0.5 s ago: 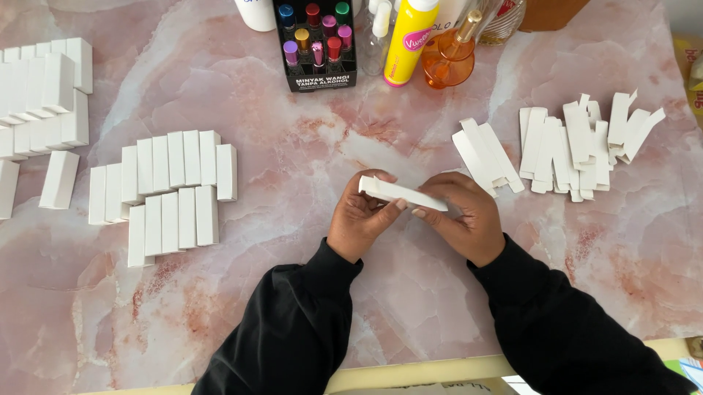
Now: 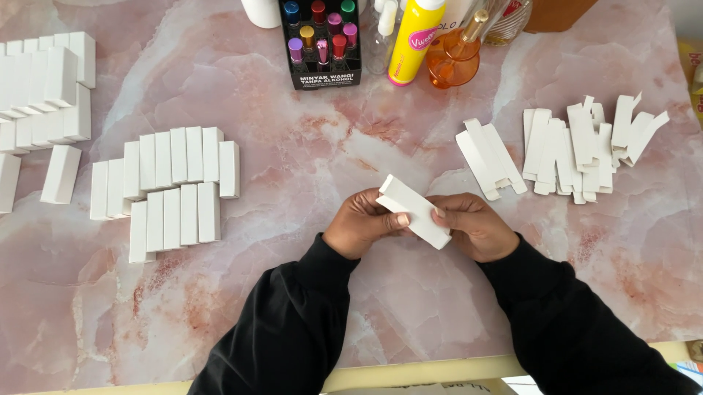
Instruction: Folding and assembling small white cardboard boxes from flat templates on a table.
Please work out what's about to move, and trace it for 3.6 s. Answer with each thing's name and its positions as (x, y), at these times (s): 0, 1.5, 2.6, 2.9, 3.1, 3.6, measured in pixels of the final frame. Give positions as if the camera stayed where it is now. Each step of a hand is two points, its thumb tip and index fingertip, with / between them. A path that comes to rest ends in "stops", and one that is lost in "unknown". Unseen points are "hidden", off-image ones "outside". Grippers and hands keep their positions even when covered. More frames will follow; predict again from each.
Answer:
small white cardboard box template: (415, 211) (400, 190) (403, 193) (408, 193) stops
left hand: (418, 217)/(413, 207) (401, 190)/(391, 184) (401, 190)/(396, 181) (412, 197)/(406, 165) (409, 195)/(407, 165) (393, 182)/(395, 158)
right hand: (429, 210)/(428, 230) (410, 213)/(415, 191) (405, 220)/(417, 187) (412, 214)/(418, 190) (418, 206)/(421, 190) (427, 196)/(425, 183)

